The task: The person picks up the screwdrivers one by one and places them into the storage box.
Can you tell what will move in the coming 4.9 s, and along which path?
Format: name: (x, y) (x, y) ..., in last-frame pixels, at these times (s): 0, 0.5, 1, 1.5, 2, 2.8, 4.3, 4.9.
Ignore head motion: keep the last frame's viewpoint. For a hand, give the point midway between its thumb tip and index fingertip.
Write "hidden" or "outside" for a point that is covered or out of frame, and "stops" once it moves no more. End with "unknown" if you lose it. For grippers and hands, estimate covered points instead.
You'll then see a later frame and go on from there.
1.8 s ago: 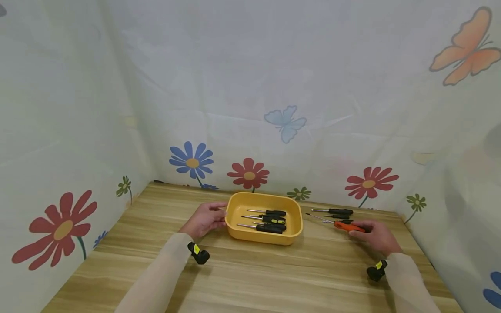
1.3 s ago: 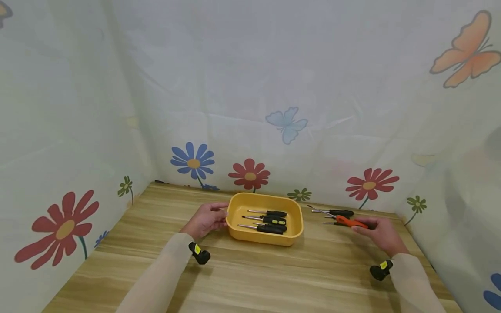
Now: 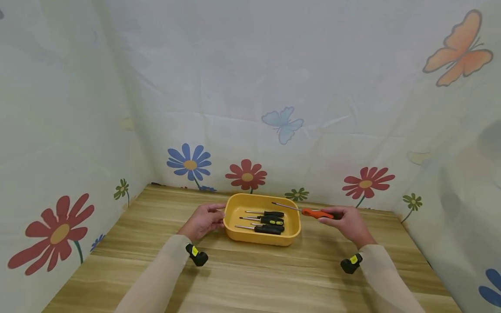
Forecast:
orange-handled screwdriver: (306, 211) (289, 211) (279, 213) (271, 213) (266, 217) (264, 219) stops
right hand: (312, 213) (296, 212) (284, 214) (278, 214) (272, 216) (269, 219) (290, 205) (312, 202)

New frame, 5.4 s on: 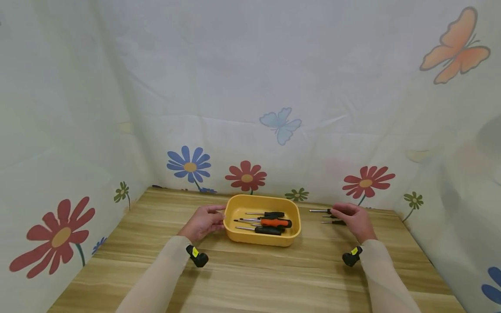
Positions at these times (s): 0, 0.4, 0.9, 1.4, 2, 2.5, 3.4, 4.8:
small black screwdriver: (337, 223) (337, 223) (337, 223) (335, 222) (330, 223) (329, 224) (325, 217) (300, 206)
right hand: (325, 206) (332, 209) (335, 214) (333, 219) (329, 223) (328, 224) (324, 218) (301, 206)

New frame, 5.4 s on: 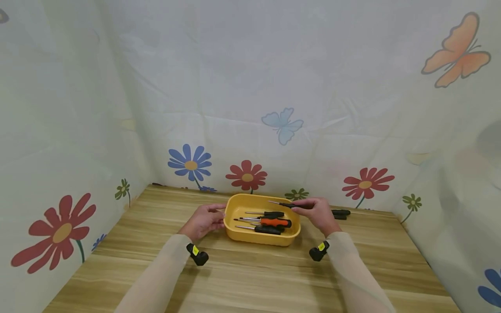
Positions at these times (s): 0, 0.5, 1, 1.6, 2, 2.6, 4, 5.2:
small black screwdriver: (285, 204) (277, 206) (273, 210) (270, 214) (271, 215) (269, 215) stops
right hand: (286, 205) (278, 206) (273, 210) (270, 211) (269, 211) (269, 212) (276, 205) (308, 197)

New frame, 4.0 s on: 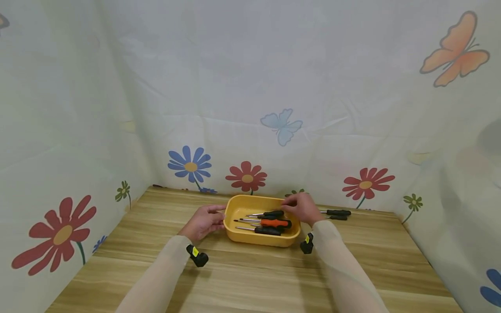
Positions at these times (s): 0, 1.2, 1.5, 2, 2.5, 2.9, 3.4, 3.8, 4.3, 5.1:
right hand: (276, 205) (307, 198) (314, 201) (324, 208) (329, 214) stops

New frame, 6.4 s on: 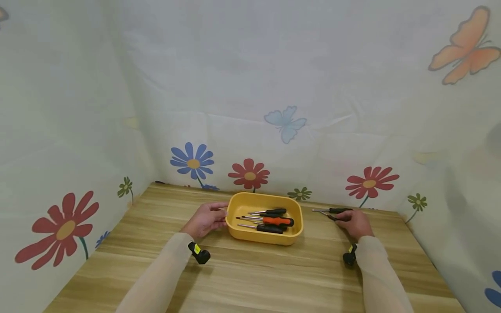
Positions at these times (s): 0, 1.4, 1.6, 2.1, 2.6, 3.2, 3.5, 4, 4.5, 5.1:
short thin black screwdriver: (333, 218) (338, 219) (337, 219) (327, 215) (309, 213) (290, 207) (284, 205) (277, 205) (274, 210) (272, 213)
right hand: (329, 218) (334, 220) (333, 218) (325, 217) (308, 214) (289, 207) (283, 205) (277, 204) (275, 208) (271, 211)

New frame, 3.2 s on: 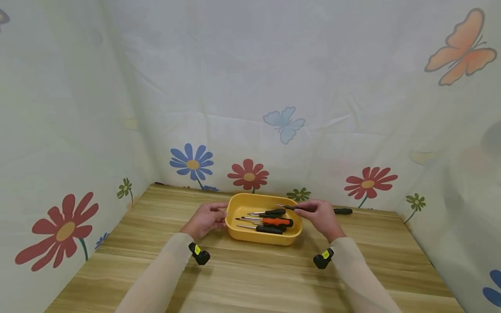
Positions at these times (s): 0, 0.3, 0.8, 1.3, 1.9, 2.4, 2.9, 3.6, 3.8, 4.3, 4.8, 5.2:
short thin black screwdriver: (290, 207) (284, 206) (277, 205) (274, 211) (271, 214) stops
right hand: (289, 207) (282, 206) (277, 205) (274, 209) (271, 211) (272, 213) (272, 213) (274, 210) (275, 208) (282, 201) (296, 195) (311, 195)

